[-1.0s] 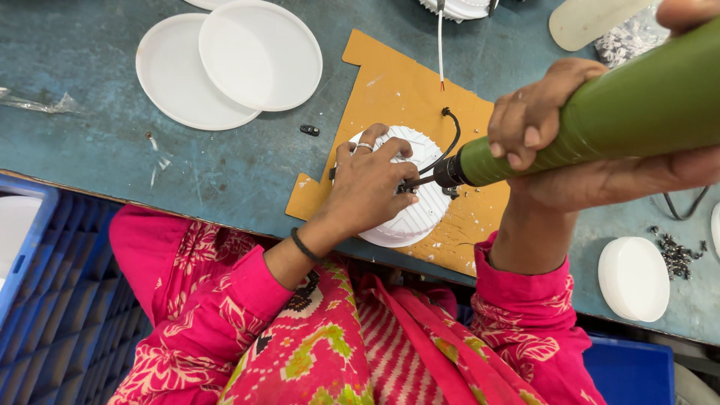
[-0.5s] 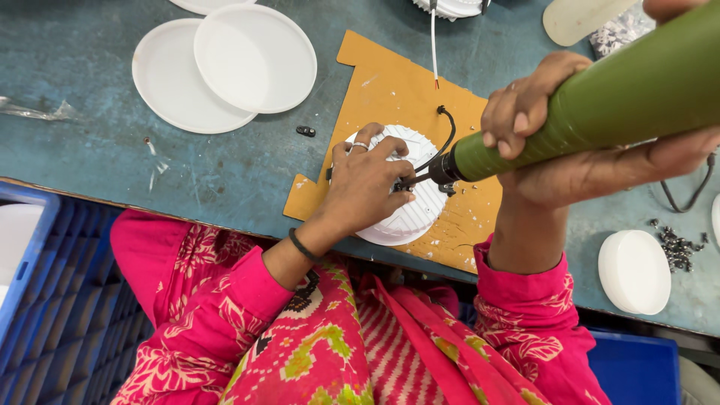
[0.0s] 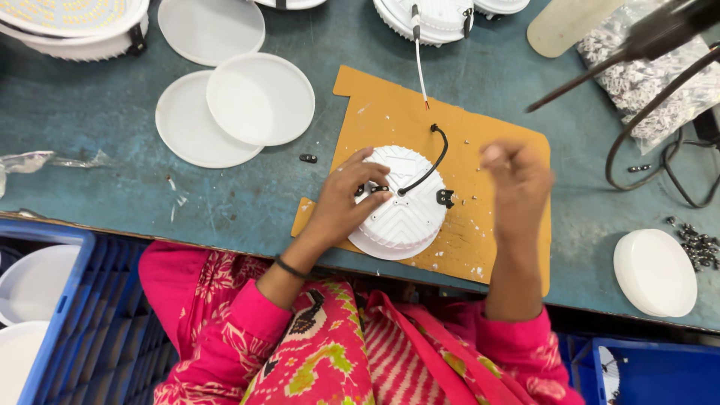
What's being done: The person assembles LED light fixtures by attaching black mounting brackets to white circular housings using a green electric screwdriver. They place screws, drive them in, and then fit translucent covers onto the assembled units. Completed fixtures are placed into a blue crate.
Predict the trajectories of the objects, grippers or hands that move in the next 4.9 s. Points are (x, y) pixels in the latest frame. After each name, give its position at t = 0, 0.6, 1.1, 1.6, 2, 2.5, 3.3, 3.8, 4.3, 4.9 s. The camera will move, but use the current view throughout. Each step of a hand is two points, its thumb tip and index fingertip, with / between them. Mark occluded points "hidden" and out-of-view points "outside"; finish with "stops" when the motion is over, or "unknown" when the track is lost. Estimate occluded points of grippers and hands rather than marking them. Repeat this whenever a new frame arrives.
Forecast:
white round housing with black cable: (395, 202) (390, 209) (387, 209) (381, 210) (377, 210) (348, 200) (390, 209) stops
small black cable clamp: (379, 188) (357, 176) (348, 159) hidden hidden hidden hidden hidden hidden (329, 208)
left hand: (389, 197)/(383, 186) (366, 180)/(355, 175) (350, 139)/(370, 149) (430, 113)/(419, 125) (395, 166)/(402, 154) (328, 214)/(332, 202) (451, 364)/(449, 322) (481, 366)/(443, 335) (461, 377)/(436, 340) (322, 216)/(334, 199)
right hand: (487, 152)/(491, 144) (409, 199)/(410, 190) (406, 199)/(415, 197) (386, 205)/(397, 196) (362, 198)/(370, 193) (353, 198)/(361, 193) (404, 229)/(408, 217) (409, 214)/(415, 213) (416, 232)/(407, 216) (413, 214)/(411, 200)

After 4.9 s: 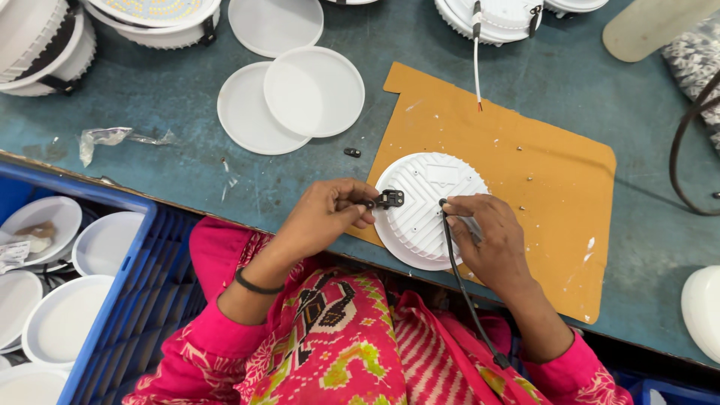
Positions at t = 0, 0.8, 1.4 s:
small black cable clamp: (367, 204) (441, 209) (437, 217)
left hand: (359, 211)/(373, 196) (438, 217)/(437, 210) (429, 223)/(434, 214)
right hand: (451, 218)/(452, 204) (435, 227)/(473, 156) (428, 237)/(466, 161)

